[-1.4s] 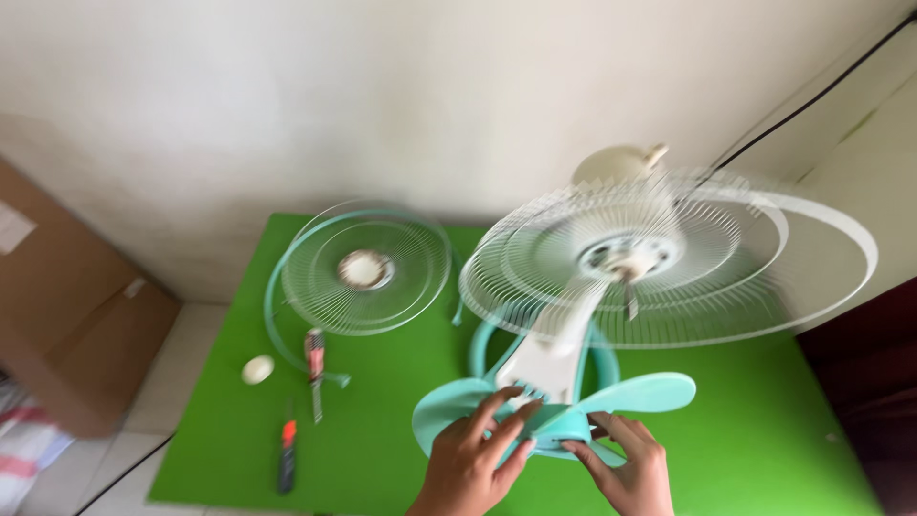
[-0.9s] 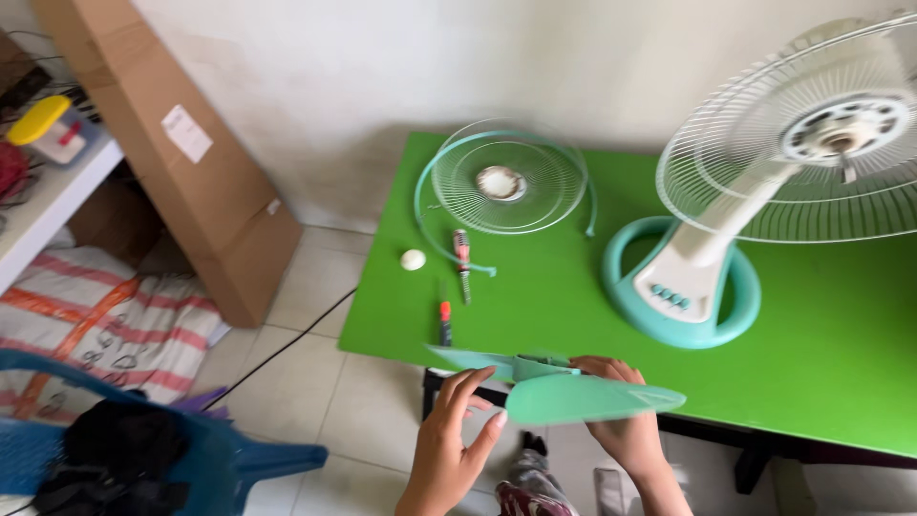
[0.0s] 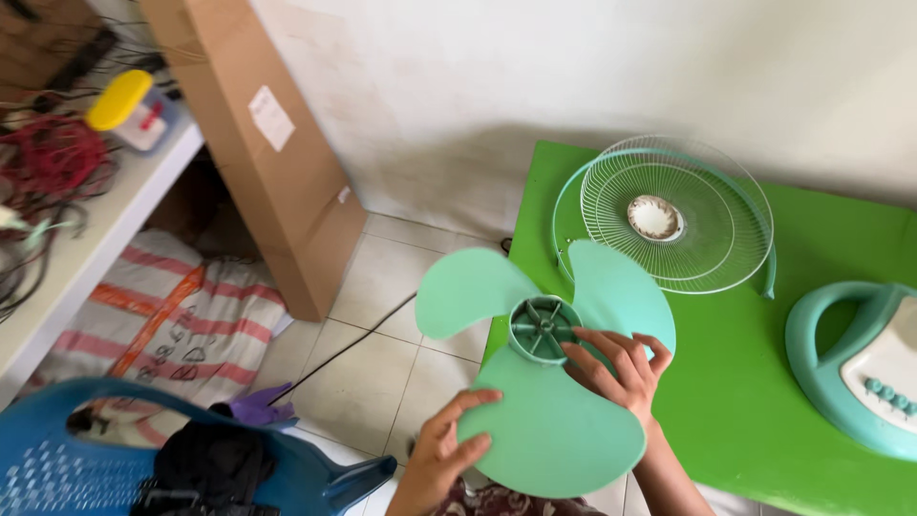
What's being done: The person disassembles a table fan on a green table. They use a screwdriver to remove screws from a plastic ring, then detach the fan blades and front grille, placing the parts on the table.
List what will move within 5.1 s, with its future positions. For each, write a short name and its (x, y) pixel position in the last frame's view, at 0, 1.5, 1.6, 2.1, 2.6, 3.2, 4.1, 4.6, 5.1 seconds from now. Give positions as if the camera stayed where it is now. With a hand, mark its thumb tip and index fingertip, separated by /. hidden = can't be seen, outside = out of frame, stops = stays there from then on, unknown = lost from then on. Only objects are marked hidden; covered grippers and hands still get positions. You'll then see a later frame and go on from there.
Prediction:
teal three-blade fan propeller: (545, 330) (636, 217) (646, 216) (645, 216) (652, 231) stops
left hand: (491, 439)/(501, 397) (556, 170)/(571, 167) (574, 168)/(587, 163) (593, 169)/(603, 160) (591, 162)/(605, 159) (539, 327)/(571, 326) outside outside outside
right hand: (568, 360)/(571, 342) (625, 306)/(635, 307) (625, 298)/(637, 302) (609, 271)/(624, 284) (576, 265)/(603, 286) (508, 413)/(535, 441) outside outside outside

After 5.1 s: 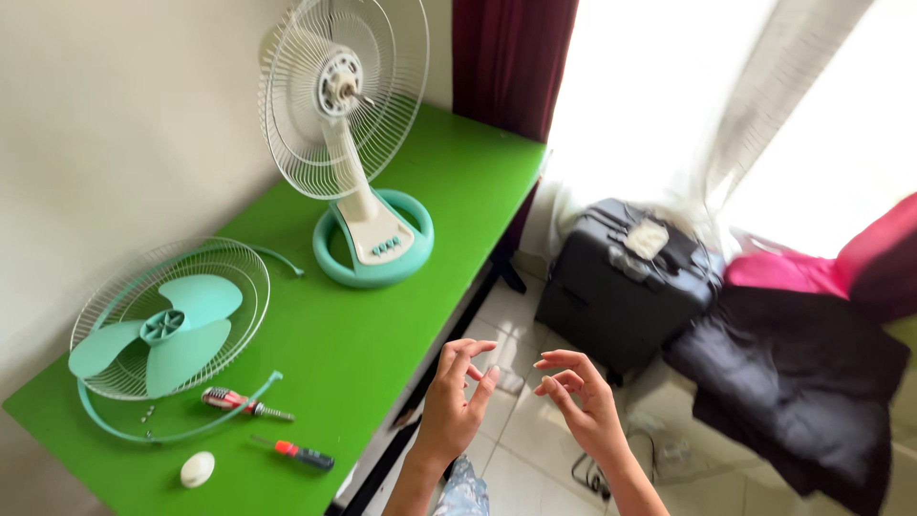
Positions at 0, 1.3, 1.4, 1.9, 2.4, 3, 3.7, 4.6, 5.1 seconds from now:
white lobed plastic lock nut: (344, 89) (352, 108) stops
left hand: (497, 372)/(492, 345) (354, 128)/(343, 91) (351, 125)/(342, 91) (345, 121)/(341, 97) (349, 116)/(345, 86) (349, 93)/(344, 89) (347, 102)/(343, 97) (352, 120)/(356, 97) (304, 65)/(296, 28)
right hand: (545, 382)/(544, 358) (372, 118)/(360, 87) (366, 116)/(356, 88) (365, 96)/(353, 81) (360, 117)/(360, 83) (360, 118)/(358, 86) (363, 105)/(365, 81) (369, 131)/(374, 92) (354, 127)/(352, 101)

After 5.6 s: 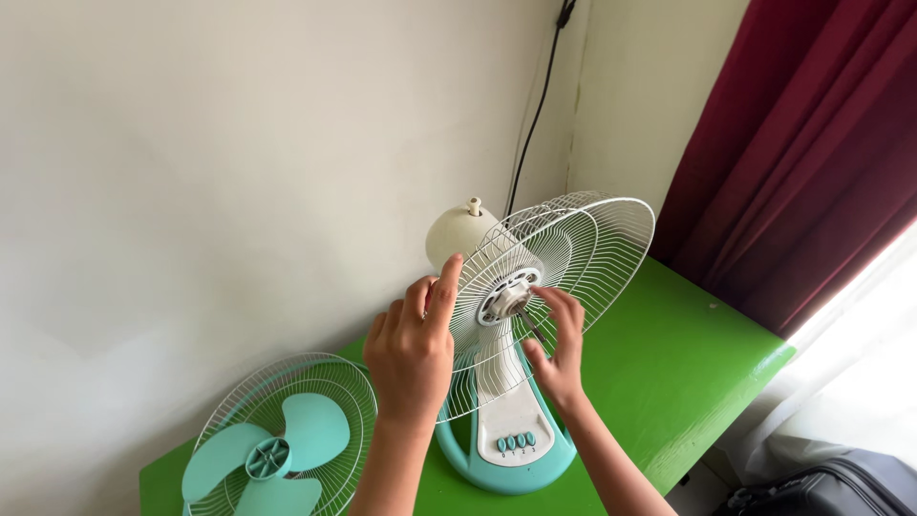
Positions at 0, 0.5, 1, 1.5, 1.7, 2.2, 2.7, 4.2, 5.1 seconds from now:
left hand: (430, 299)/(450, 256) (419, 304)/(444, 257) (423, 310)/(437, 264) (507, 329)/(515, 287) (510, 336)/(508, 304) (498, 356)/(490, 324) (507, 356)/(504, 333) (500, 356)/(490, 321) (511, 336)/(494, 329)
right hand: (524, 341)/(535, 291) (479, 382)/(492, 352) (495, 381)/(497, 332) (574, 323)/(536, 293) (573, 328)/(538, 289) (574, 326)/(544, 296) (576, 317)/(551, 282) (533, 332)/(530, 294) (546, 323)/(538, 299)

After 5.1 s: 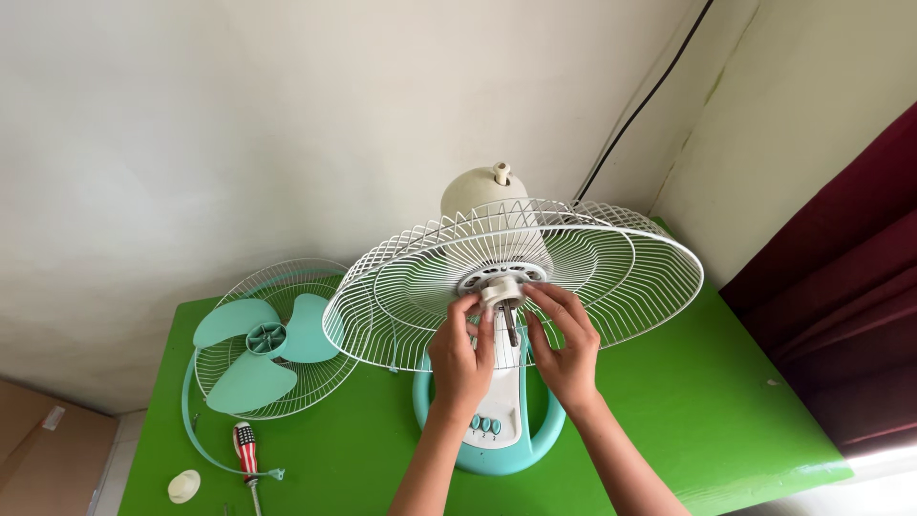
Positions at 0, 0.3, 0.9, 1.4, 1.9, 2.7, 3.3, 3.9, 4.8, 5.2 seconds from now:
white lobed plastic lock nut: (503, 294) (502, 292) (509, 289) (502, 285) (498, 293) (489, 292) (496, 306) (489, 411) outside outside
left hand: (491, 312)/(478, 298) (487, 320)/(468, 294) (491, 315)/(485, 289) (489, 310)/(471, 291) (491, 313)/(491, 301) (481, 313)/(466, 300) (492, 326)/(480, 313) (480, 426)/(465, 409) outside outside
right hand: (530, 314)/(528, 287) (534, 310)/(535, 282) (533, 311)/(538, 278) (544, 297)/(536, 276) (528, 308)/(513, 280) (524, 305)/(530, 270) (522, 311)/(516, 288) (518, 410)/(520, 388) outside outside

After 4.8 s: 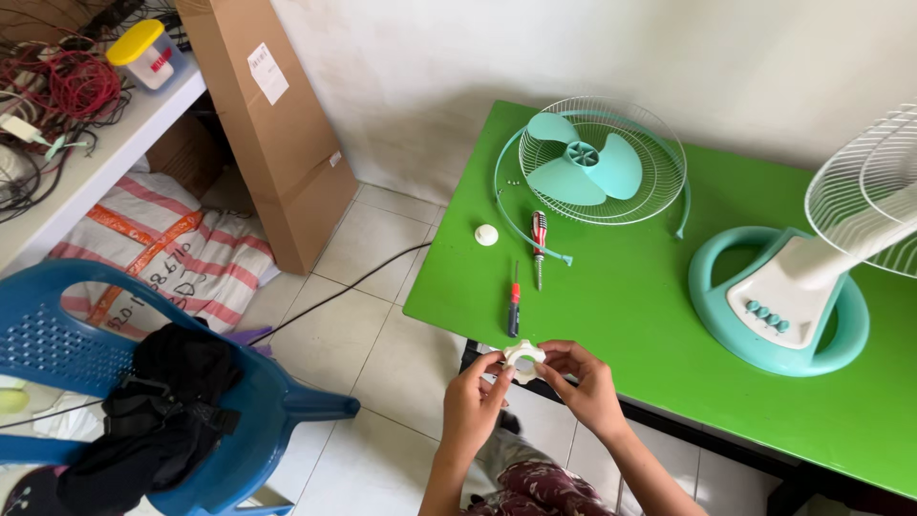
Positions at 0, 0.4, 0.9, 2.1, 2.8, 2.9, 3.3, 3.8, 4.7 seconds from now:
white lobed plastic lock nut: (524, 361) (471, 302) (475, 254) (488, 246) stops
white wire rear grille with slotted hub: (877, 193) (877, 193) (877, 193) (877, 193) (877, 193) (877, 193) (877, 193) (877, 193) (912, 209)
left hand: (513, 372)/(507, 357) (458, 298)/(453, 285) (465, 238)/(469, 229) (493, 250)/(503, 233) (628, 391)/(649, 366) (647, 400)/(671, 374) (775, 347)/(797, 319) (870, 233)/(900, 203) outside
right hand: (541, 369)/(542, 349) (488, 304)/(490, 297) (490, 259)/(490, 260) (500, 278)/(522, 271) (635, 419)/(656, 413) (656, 425)/(678, 417) (787, 386)/(812, 375) outside outside

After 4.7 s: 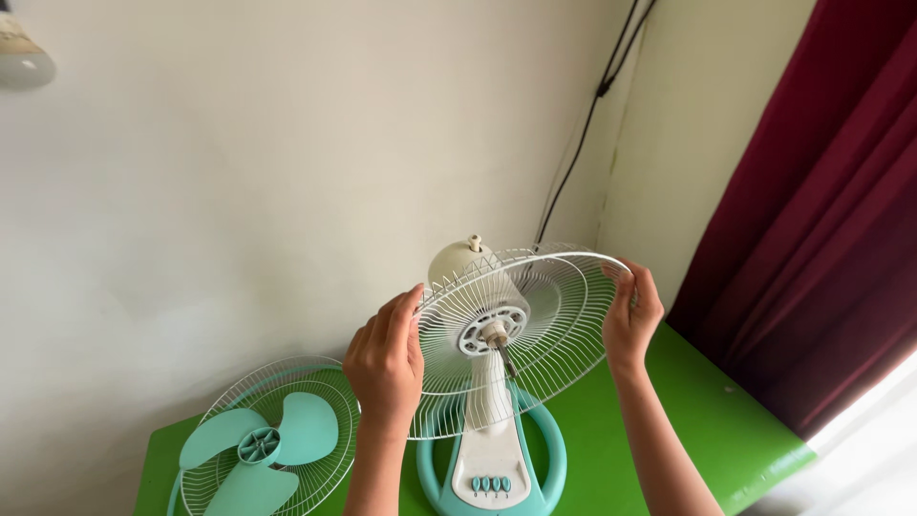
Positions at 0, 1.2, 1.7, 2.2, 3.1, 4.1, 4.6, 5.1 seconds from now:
white wire rear grille with slotted hub: (491, 330) (530, 496) outside outside outside (154, 499) (194, 476) (252, 423)
left hand: (414, 310)/(416, 286) (381, 462)/(386, 439) outside outside outside outside (49, 492)/(85, 451) (136, 424)/(158, 392)
right hand: (626, 268)/(616, 260) outside/(723, 487) outside outside outside outside outside (245, 515)/(257, 515)

